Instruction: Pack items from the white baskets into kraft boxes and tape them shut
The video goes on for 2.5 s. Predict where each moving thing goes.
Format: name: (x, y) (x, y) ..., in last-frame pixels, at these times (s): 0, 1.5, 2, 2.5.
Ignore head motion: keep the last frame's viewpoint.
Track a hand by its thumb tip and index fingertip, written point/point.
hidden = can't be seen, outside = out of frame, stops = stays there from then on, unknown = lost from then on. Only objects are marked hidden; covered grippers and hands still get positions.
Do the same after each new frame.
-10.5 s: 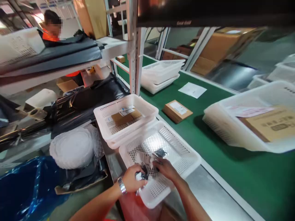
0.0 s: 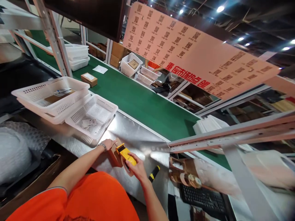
small kraft box: (115, 154) (116, 151) (117, 150) (120, 143)
yellow tape dispenser: (126, 158) (141, 156) stops
white paper label: (89, 123) (89, 123) (93, 122) (101, 120)
left hand: (116, 141)/(112, 148) (112, 135)/(107, 140) (93, 123)/(91, 123) (102, 122)/(102, 122)
right hand: (126, 163)/(127, 157) (121, 137)/(130, 135) (116, 146)/(122, 136) (118, 142)/(123, 131)

